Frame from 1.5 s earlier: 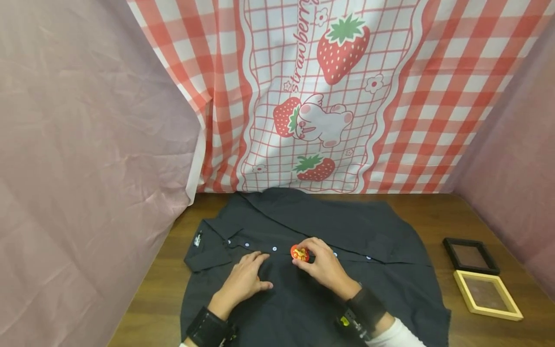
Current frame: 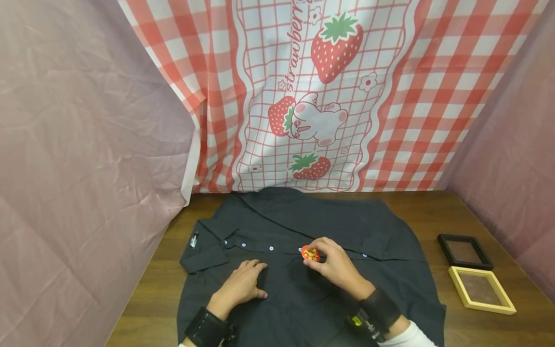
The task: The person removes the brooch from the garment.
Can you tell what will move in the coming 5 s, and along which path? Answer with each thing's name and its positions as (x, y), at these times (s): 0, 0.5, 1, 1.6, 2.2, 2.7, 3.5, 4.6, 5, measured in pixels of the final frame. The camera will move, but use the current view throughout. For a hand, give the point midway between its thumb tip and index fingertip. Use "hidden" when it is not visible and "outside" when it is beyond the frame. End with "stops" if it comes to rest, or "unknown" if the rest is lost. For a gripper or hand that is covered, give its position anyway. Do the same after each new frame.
round red brooch with gold design: (311, 254) (313, 251) (320, 249) (327, 249) (332, 247) (336, 246) (346, 242) (363, 239) (370, 238)
right hand: (310, 256) (313, 253) (319, 251) (326, 250) (331, 248) (335, 247) (345, 243) (362, 240) (369, 238)

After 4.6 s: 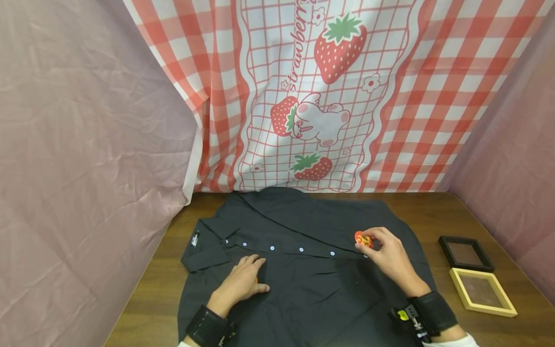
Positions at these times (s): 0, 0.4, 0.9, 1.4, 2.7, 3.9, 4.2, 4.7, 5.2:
round red brooch with gold design: (364, 240) (371, 238) (380, 238) (392, 237) (411, 237) (437, 238) (444, 238) (451, 241) (457, 241)
right hand: (364, 241) (371, 239) (379, 237) (391, 236) (409, 236) (433, 237) (439, 237) (447, 239) (453, 237)

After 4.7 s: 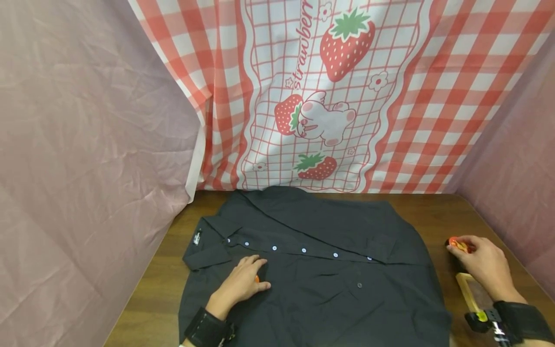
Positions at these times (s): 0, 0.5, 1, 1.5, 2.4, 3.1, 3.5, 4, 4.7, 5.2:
round red brooch with gold design: (459, 245) (465, 245) (469, 247) (472, 250) (469, 252) (467, 253) (468, 253) (468, 253) (472, 256) (472, 256)
right hand: (454, 243) (461, 241) (470, 244) (475, 249) (472, 252) (470, 253) (469, 253) (468, 250) (458, 242) (449, 240)

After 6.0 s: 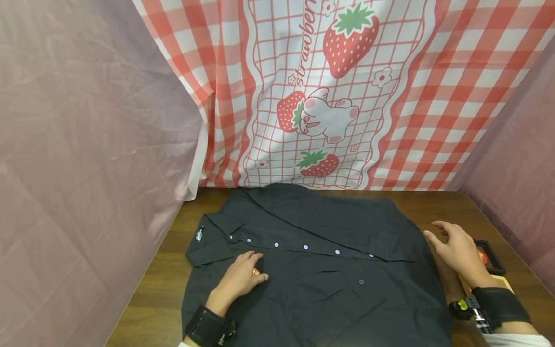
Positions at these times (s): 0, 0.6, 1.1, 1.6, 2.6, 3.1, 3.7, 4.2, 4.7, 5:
right hand: (431, 227) (416, 227) (406, 227) (392, 230) (376, 230) (367, 233) (355, 236) (344, 237) (337, 239) (331, 239)

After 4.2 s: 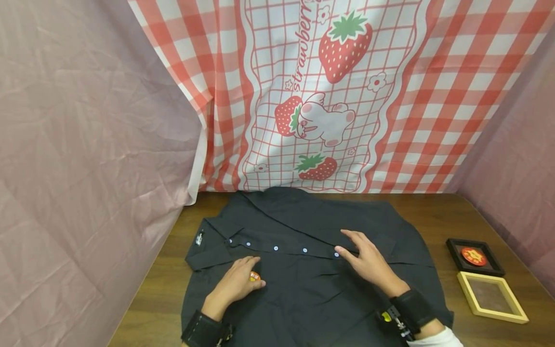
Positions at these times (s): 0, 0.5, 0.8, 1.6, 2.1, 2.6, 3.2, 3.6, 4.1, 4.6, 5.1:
right hand: (343, 239) (335, 241) (330, 241) (321, 239) (314, 238) (304, 241) (292, 246) (283, 250) (273, 259) (268, 271) (268, 276)

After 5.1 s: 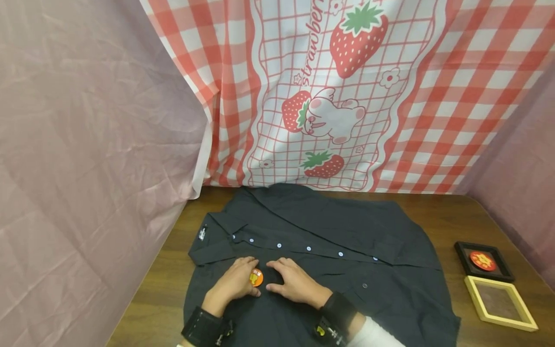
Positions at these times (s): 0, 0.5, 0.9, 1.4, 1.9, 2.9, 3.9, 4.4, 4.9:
round orange brooch with yellow design: (256, 277) (256, 277) (256, 277) (256, 281) (254, 281) (253, 279) (258, 277) (262, 276) (267, 274)
right hand: (272, 274) (272, 279) (269, 281) (261, 282) (261, 282) (257, 279) (262, 279) (265, 278) (269, 275)

